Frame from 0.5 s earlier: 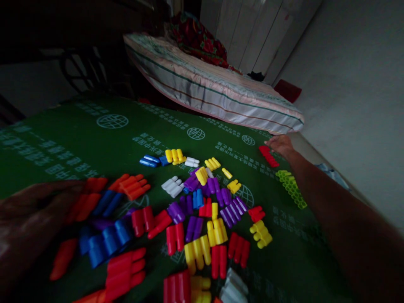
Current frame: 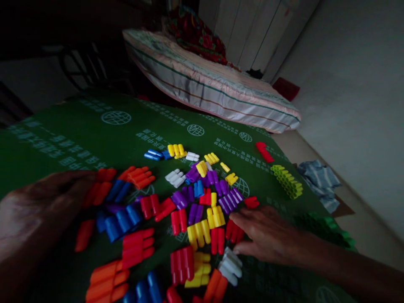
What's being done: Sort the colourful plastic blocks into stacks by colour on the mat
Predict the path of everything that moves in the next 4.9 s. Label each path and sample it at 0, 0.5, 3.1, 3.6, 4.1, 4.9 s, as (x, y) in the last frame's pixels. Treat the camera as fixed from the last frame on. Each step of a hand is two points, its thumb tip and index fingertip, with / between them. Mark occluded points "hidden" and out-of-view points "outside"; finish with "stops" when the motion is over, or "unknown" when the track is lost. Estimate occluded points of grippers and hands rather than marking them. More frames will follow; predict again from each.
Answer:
red three-peg block: (234, 231) (237, 233) (263, 151) (263, 151) (262, 153) (257, 164)
right hand: (236, 251)/(233, 231) (251, 242)/(230, 241) (263, 153)/(264, 149) (261, 150)/(266, 148) (253, 149)/(254, 148) (136, 253)/(143, 243)

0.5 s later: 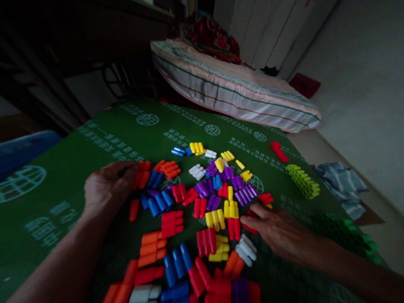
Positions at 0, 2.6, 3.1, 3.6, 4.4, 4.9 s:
red three-peg block: (251, 222) (277, 149) (277, 149) (276, 151) (272, 159) (272, 159)
red three-peg block: (179, 193) (179, 193) (179, 193) (179, 193) (181, 196) (198, 194)
right hand: (264, 229)/(244, 228) (277, 151)/(278, 147) (275, 148)/(280, 147) (267, 147)/(268, 146) (171, 224)/(175, 218) (199, 198)/(193, 195)

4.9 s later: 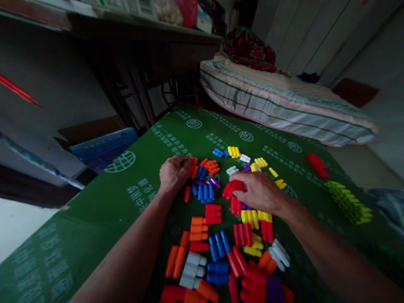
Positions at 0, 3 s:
right hand: (239, 191)/(233, 187) (297, 177)/(294, 170)

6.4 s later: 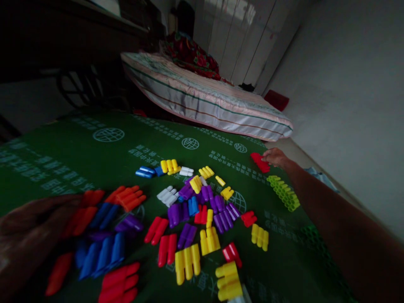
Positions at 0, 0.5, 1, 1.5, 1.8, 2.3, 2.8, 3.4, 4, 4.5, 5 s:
red-orange two-peg block: (80, 221) (80, 221) (80, 221) (80, 227) (62, 245) outside outside stops
right hand: (262, 160)/(263, 158) (260, 158)/(263, 158) (260, 160)/(261, 161) (255, 298)/(247, 282) outside/(273, 302) outside outside/(270, 301) outside/(269, 301) outside/(266, 298) outside/(266, 298) outside/(260, 293)

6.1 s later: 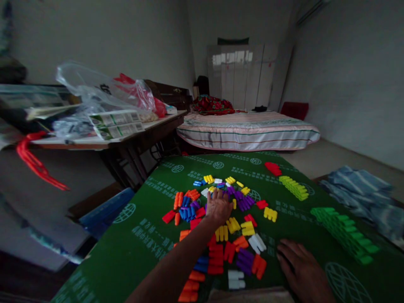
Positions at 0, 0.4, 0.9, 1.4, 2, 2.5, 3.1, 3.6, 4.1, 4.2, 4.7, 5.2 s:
left hand: (233, 203)/(227, 197) (234, 212)/(228, 202) (228, 232)/(226, 216) (221, 242)/(219, 227) (218, 249)/(216, 228) (219, 249)/(216, 228) (219, 248)/(216, 228) (220, 247)/(217, 228) (220, 246)/(217, 229) (220, 246)/(218, 230) (218, 245)/(218, 233) (217, 243)/(217, 230)

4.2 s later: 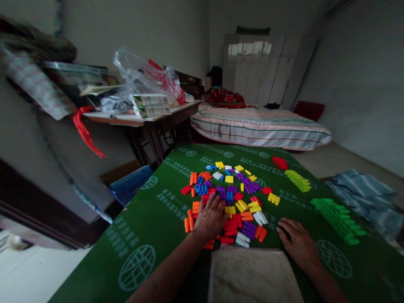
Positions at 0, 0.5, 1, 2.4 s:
left hand: (227, 214)/(226, 204) (226, 213)/(226, 206) (225, 212)/(225, 204) (205, 182)/(206, 179)

